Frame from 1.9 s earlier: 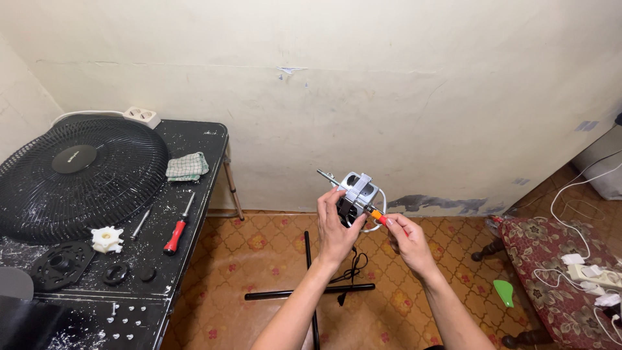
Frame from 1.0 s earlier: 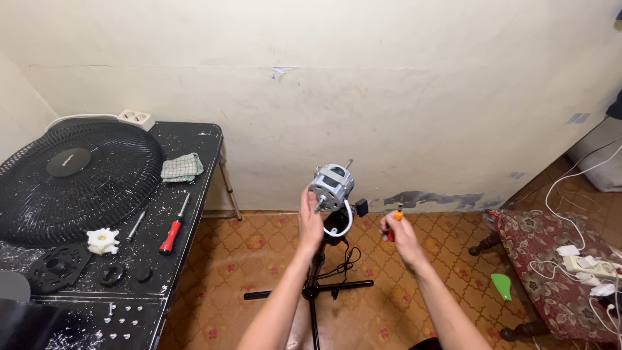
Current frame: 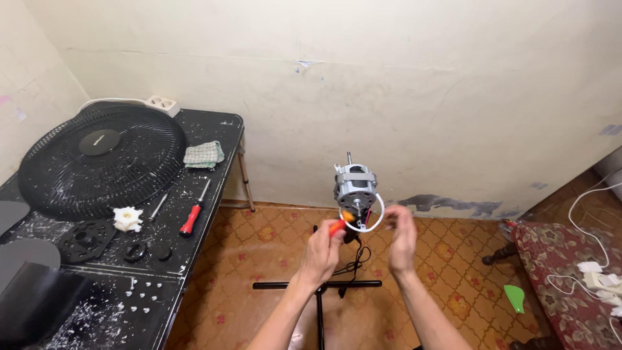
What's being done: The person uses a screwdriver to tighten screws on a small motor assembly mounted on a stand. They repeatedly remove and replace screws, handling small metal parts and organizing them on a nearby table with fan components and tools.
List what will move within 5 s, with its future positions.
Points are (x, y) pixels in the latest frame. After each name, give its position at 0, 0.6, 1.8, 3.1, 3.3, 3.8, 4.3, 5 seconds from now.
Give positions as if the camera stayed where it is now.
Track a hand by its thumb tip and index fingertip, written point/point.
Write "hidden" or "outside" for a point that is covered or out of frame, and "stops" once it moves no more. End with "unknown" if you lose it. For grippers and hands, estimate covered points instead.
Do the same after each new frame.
orange and red screwdriver: (341, 223) (349, 194) (326, 166) (326, 214) (326, 209) (317, 211) (326, 209) (296, 202)
silver fan motor: (356, 187) (355, 186) (343, 171) (322, 168) (318, 169) (327, 168) (339, 168) (327, 169)
left hand: (341, 231)/(338, 223) (360, 208)/(343, 190) (320, 182)/(324, 156) (338, 219)/(329, 212) (331, 215)/(330, 204) (315, 214)/(310, 205) (323, 214)/(322, 204) (296, 206)/(293, 197)
right hand: (401, 215)/(386, 212) (367, 209)/(371, 191) (325, 238)/(322, 231) (345, 201)/(342, 188) (341, 196)/(338, 178) (346, 200)/(344, 178) (353, 189)/(359, 184) (345, 190)/(343, 185)

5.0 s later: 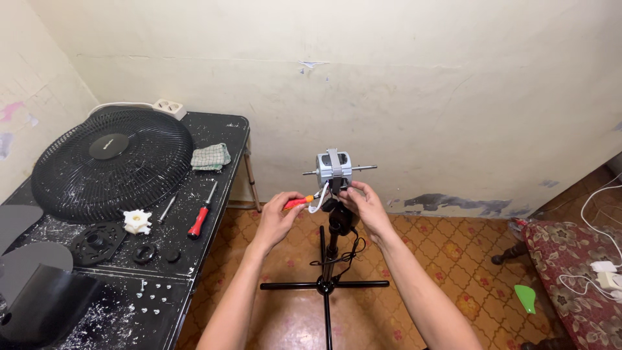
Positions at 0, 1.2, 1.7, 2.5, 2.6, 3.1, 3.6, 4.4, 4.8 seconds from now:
orange and red screwdriver: (302, 201) (305, 204) (307, 201) (313, 203) (317, 205) (319, 206) (315, 203) (338, 211) (334, 212)
silver fan motor: (333, 168) (336, 169) (337, 166) (338, 168) (338, 170) (330, 170) (338, 170) (344, 175) (348, 174)
left hand: (302, 206)/(300, 196) (306, 208)/(305, 200) (310, 203)/(305, 198) (317, 206)/(313, 201) (319, 208)/(315, 203) (327, 210)/(316, 197) (316, 207)/(320, 196) (339, 219)/(335, 214) (338, 214)/(339, 203)
right hand: (351, 189)/(349, 184) (350, 194)/(351, 184) (352, 192)/(352, 182) (347, 187)/(347, 171) (342, 187)/(346, 172) (329, 188)/(336, 164) (336, 190)/(340, 161) (344, 196)/(346, 170) (347, 194)/(350, 169)

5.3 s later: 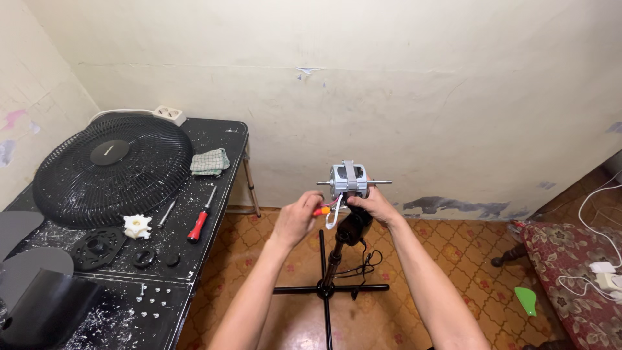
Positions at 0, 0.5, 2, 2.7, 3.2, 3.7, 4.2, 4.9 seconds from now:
orange and red screwdriver: (323, 211) (304, 208) (321, 201) (326, 205) (322, 198) (317, 195) (313, 195) (311, 198)
silver fan motor: (349, 180) (350, 177) (348, 176) (350, 181) (343, 171) stops
left hand: (320, 209)/(319, 199) (308, 212)/(305, 200) (314, 207)/(318, 196) (323, 210)/(323, 201) (317, 203)/(324, 179) (311, 201)/(321, 184) (310, 200)/(306, 192) (309, 202)/(303, 197)
right hand: (347, 200)/(353, 173) (343, 195)/(354, 166) (346, 194)/(350, 183) (356, 209)/(361, 203) (356, 208)/(342, 204) (354, 195)/(345, 187) (350, 194)/(345, 189) (346, 196)/(342, 194)

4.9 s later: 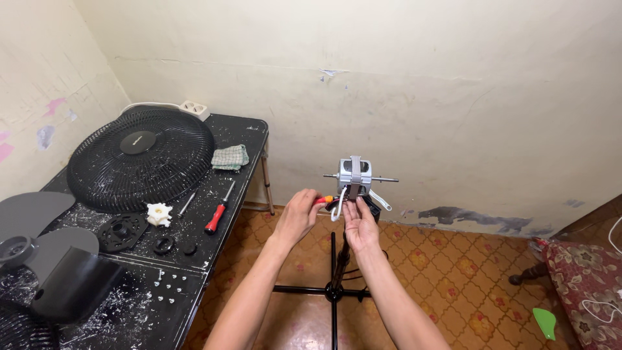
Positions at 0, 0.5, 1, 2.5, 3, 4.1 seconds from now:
orange and red screwdriver: (326, 199) (332, 198) (334, 203) (345, 204) stops
silver fan motor: (355, 175) (364, 176) (368, 180) (378, 184) stops
left hand: (324, 203)/(318, 198) (330, 201)/(322, 194) (334, 208)/(324, 199) (342, 206)/(337, 201) stops
right hand: (360, 200)/(357, 197) (367, 202)/(363, 197) (371, 205)/(367, 202) (383, 210)/(379, 207) stops

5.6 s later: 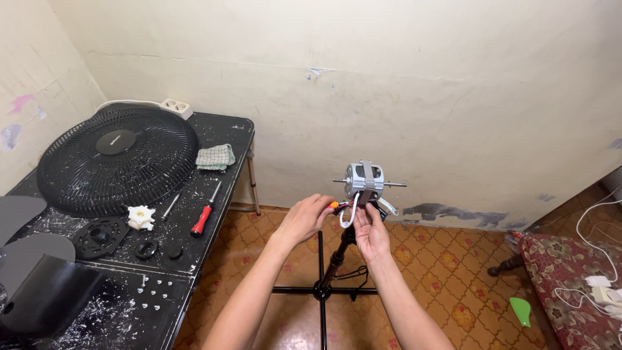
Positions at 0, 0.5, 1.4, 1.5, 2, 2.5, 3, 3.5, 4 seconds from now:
orange and red screwdriver: (333, 205) (298, 206) (184, 198) (185, 200) (184, 206) (184, 212) stops
left hand: (332, 209)/(332, 200) (298, 210)/(297, 202) (186, 204)/(181, 203) (186, 206)/(182, 204) (190, 196)/(180, 194) (318, 197)/(320, 190) (350, 199)/(351, 199) (351, 200)/(352, 201) (352, 199)/(350, 204)

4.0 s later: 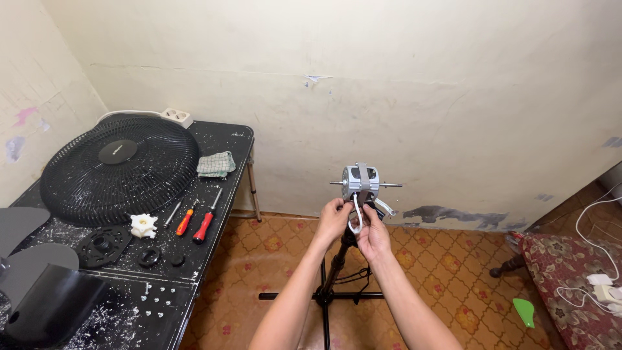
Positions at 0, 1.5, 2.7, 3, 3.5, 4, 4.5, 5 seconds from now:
small metal screw with nut: hidden (328, 204) (340, 220) (340, 220) (338, 231) (334, 232) (335, 229) (344, 236)
left hand: (350, 202)/(349, 207) (320, 201)/(323, 201) (314, 204)/(351, 192) (311, 203)/(350, 189) (312, 202)/(355, 188) (303, 203)/(342, 185) (296, 201)/(342, 179) (307, 208)/(349, 188)
right hand: (366, 206)/(361, 206) (369, 211)/(369, 206) (338, 240)/(337, 232) (345, 245)/(340, 235) (345, 235)/(346, 223) (347, 231)/(344, 224) (365, 242)/(362, 217) (369, 240)/(366, 226)

